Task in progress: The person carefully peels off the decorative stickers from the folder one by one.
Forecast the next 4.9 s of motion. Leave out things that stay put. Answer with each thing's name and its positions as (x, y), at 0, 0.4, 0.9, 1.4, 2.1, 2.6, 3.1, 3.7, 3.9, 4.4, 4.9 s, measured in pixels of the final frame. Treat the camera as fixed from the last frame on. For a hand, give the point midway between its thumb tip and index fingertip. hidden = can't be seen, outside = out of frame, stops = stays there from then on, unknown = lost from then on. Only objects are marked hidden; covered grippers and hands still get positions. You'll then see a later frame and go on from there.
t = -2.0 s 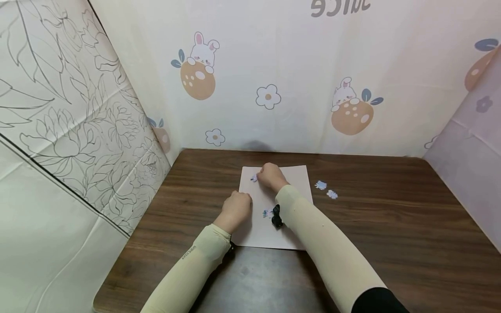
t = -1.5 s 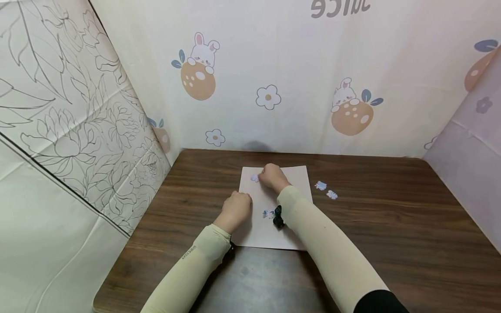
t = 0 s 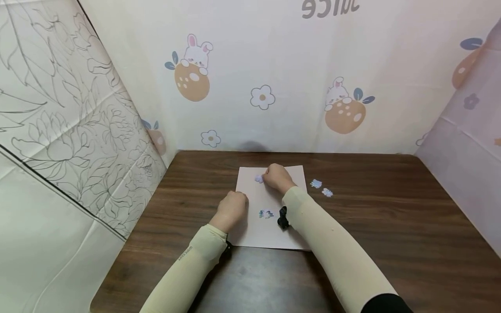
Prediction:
pale purple sticker: (259, 179) (262, 180) (264, 180) (268, 181) (273, 182) (275, 182) (277, 182) (281, 184) (282, 185) (285, 187) (287, 188)
right hand: (275, 179) (278, 180) (281, 181) (283, 181) (289, 182) (291, 182) (293, 183) (298, 184) (299, 185) (302, 187) (304, 187)

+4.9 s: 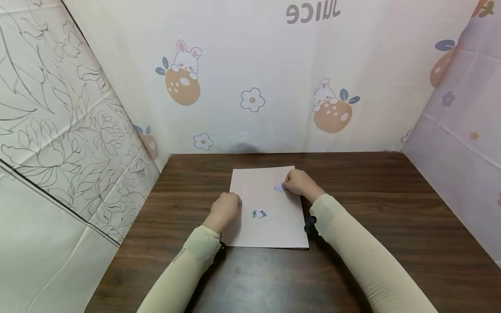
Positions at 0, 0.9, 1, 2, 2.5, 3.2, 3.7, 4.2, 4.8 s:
pale purple sticker: (279, 188) (282, 190) (282, 190) (288, 192) (290, 192) (293, 194) (294, 192) (298, 194) (304, 196)
right hand: (295, 186) (298, 190) (298, 190) (305, 191) (306, 192) (310, 194) (309, 192) (314, 195) (321, 196)

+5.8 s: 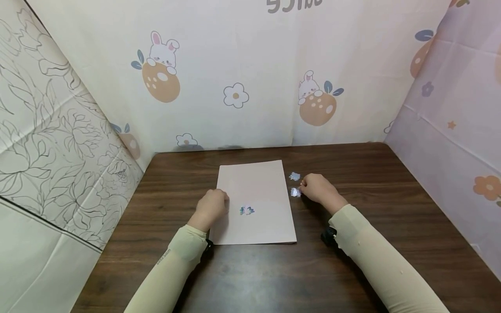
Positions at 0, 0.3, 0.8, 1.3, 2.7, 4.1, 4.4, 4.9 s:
right hand: (313, 190) (312, 190) (312, 191) (311, 190) (314, 191) (310, 191) (304, 191) (291, 189)

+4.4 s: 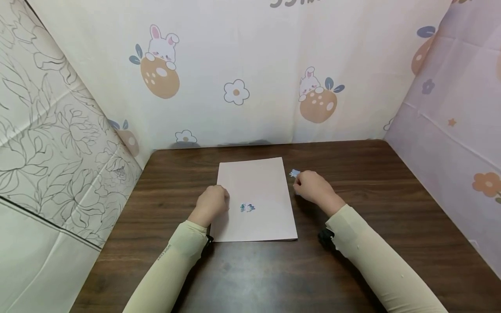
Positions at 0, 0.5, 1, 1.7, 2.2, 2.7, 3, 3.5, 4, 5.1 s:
right hand: (305, 189) (292, 187) (282, 185) (269, 194) (260, 201) (257, 204) (255, 205) (253, 206) stops

